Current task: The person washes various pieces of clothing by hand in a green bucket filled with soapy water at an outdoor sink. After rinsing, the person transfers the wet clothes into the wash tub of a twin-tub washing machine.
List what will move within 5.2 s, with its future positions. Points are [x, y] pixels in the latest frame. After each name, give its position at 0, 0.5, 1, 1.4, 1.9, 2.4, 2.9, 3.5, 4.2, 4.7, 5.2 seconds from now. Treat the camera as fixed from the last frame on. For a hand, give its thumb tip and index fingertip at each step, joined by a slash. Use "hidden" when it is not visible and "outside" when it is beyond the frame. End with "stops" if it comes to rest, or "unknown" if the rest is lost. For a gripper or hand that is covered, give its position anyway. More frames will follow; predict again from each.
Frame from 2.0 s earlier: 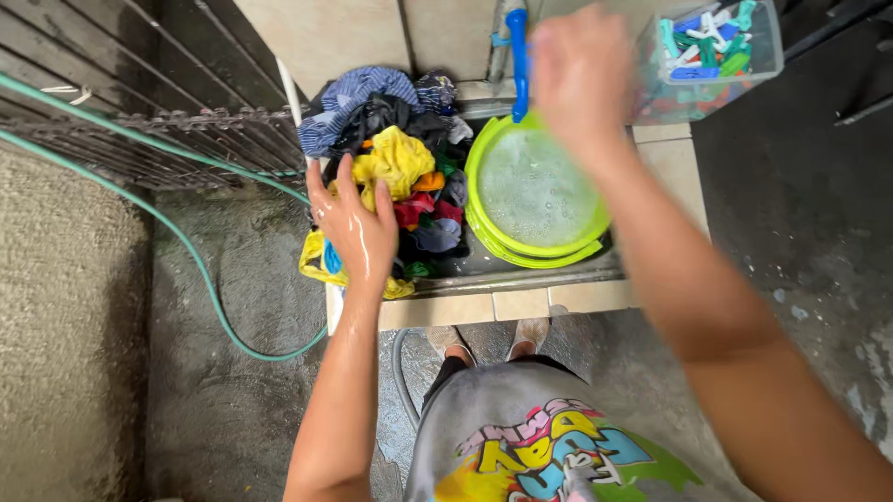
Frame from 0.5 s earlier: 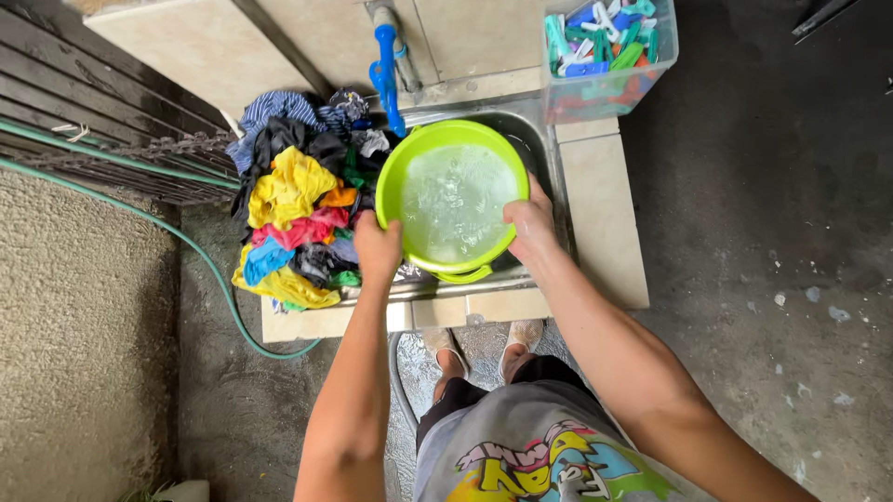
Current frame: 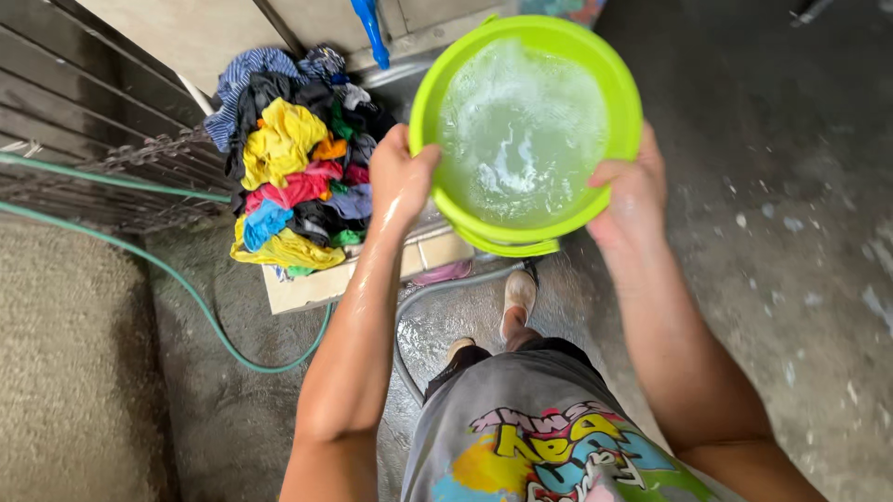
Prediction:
lime green plastic bucket: [526, 134] [613, 317] [573, 429] [567, 406] [567, 406] [564, 383] [533, 397] outside outside outside [814, 476]
left hand: [431, 150]/[426, 146] [525, 298]/[518, 300] [545, 300]/[551, 309] [396, 395]/[393, 386] [434, 400]/[443, 379] [392, 393]/[393, 375] [398, 413]/[397, 393] [625, 473]/[630, 443] outside/[674, 488] [651, 498]/[677, 474] outside/[662, 434]
right hand: [589, 176]/[606, 106] [628, 459]/[669, 397] outside outside outside [544, 407]/[550, 405] [559, 434]/[553, 427] [678, 487]/[670, 471] [744, 474]/[737, 447] outside/[873, 499] outside

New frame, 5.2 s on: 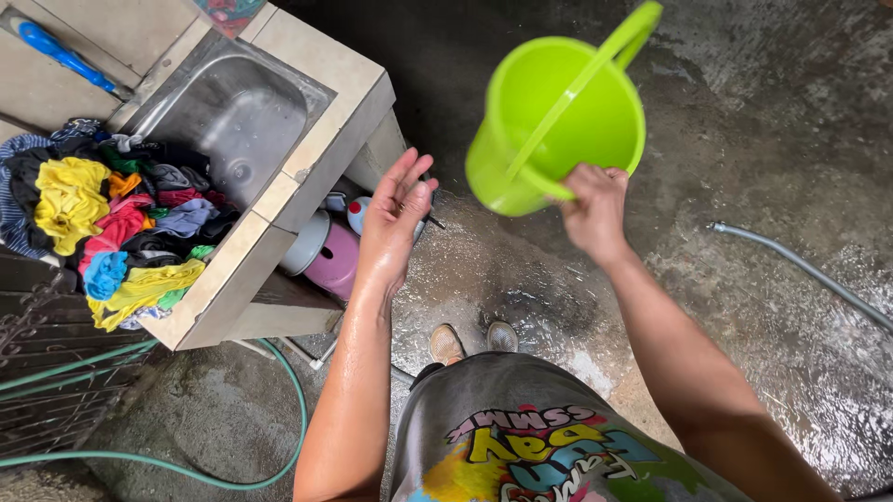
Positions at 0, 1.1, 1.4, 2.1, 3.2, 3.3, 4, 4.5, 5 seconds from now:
lime green plastic bucket: [558, 125] [236, 51] [189, 87] [218, 103] [218, 103] [218, 103] [185, 86] [176, 98] [204, 84]
left hand: [424, 187]/[413, 152] [165, 185]/[187, 174] [95, 162]/[120, 146] [171, 112]/[181, 111] [128, 118]/[160, 107] [135, 122]/[157, 103] [181, 110]/[176, 115] [180, 120]/[186, 134] [263, 107]/[252, 104]
right hand: [558, 193]/[556, 185] [274, 89]/[253, 81] [230, 109]/[211, 107] [89, 67]/[68, 47] [175, 126]/[134, 105] [170, 115]/[150, 107] [155, 94]/[153, 117] [287, 65]/[281, 46] [302, 115]/[294, 84]

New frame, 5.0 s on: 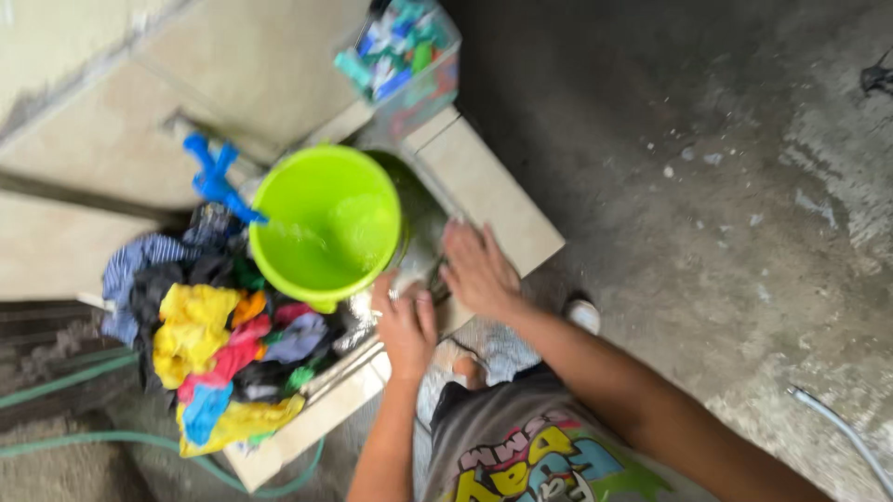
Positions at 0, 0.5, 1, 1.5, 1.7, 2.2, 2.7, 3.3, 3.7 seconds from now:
left hand: [426, 290]/[415, 283] [693, 150]/[668, 168] [619, 27]/[611, 33] outside outside outside outside outside outside
right hand: [450, 264]/[452, 224] [737, 200]/[732, 189] [712, 94]/[698, 109] outside outside outside outside outside outside

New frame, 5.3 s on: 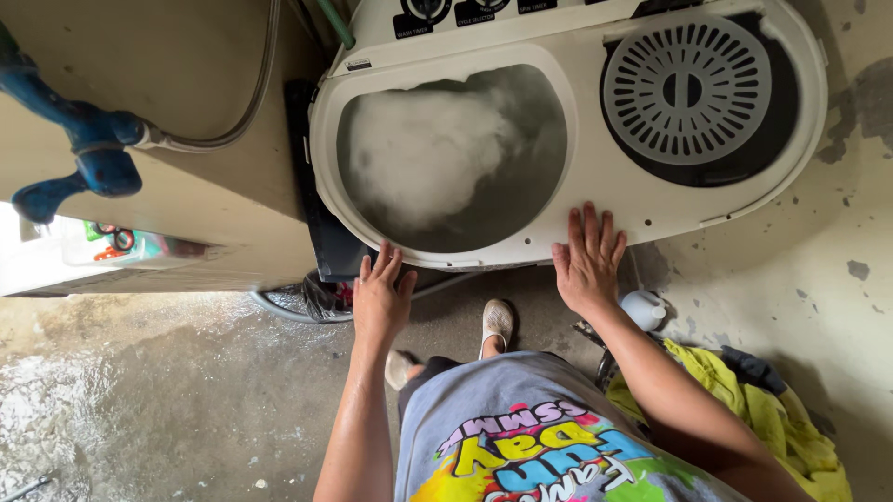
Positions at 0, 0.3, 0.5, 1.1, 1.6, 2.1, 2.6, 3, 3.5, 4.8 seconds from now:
round gray slotted spin dryer lid: [688, 91] [688, 91] [688, 91] [688, 91] [688, 91] [688, 91] [699, 69] [680, 51] [687, 114] [687, 114]
left hand: [413, 273]/[402, 252] [441, 303]/[441, 296] outside outside [490, 401]/[470, 413] [378, 379]/[385, 383] [447, 216]/[450, 213] [481, 172]/[483, 172] [520, 209]/[516, 210] [468, 470]/[456, 471]
right hand: [556, 247]/[575, 211] [556, 244]/[576, 209] [561, 254]/[578, 226] [564, 481]/[576, 470] outside [653, 324]/[658, 312] [722, 165]/[720, 112] [750, 100]/[746, 57] [654, 237]/[666, 212] outside

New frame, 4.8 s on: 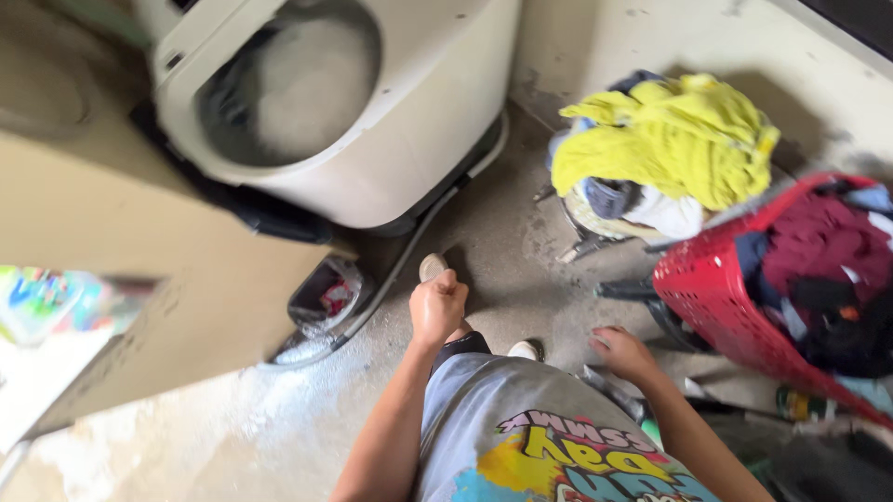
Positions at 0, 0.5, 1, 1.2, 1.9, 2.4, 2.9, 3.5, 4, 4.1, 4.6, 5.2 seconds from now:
left hand: [461, 285]/[452, 293] [367, 238]/[357, 241] [324, 142]/[307, 120] [337, 143]/[338, 135] [276, 236]/[276, 232] [328, 295]/[331, 300] [312, 312]/[323, 295] [311, 254]/[312, 250] [330, 296]/[337, 297] [328, 292]/[336, 291] [320, 261]/[325, 256] [295, 349]/[298, 334]
right hand: [591, 341]/[593, 329] [532, 269]/[533, 256] [404, 130]/[401, 108] [393, 118]/[387, 99] [222, 116]/[210, 125] [308, 118]/[302, 118] [306, 85]/[301, 90] [297, 203]/[290, 207] [321, 11]/[315, 13] [305, 58]/[297, 65] [280, 222]/[267, 235] [294, 349]/[300, 340]

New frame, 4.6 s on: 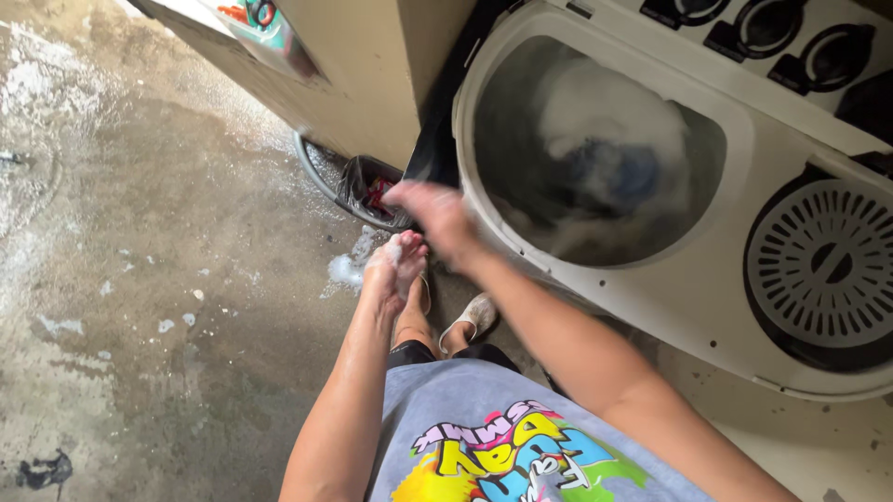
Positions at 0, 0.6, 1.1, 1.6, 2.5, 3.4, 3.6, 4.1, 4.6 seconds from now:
left hand: [395, 233]/[404, 233] [294, 245]/[311, 241] outside/[30, 214] outside outside outside outside outside outside
right hand: [415, 209]/[397, 197] [288, 261]/[301, 260] outside outside outside outside outside outside outside

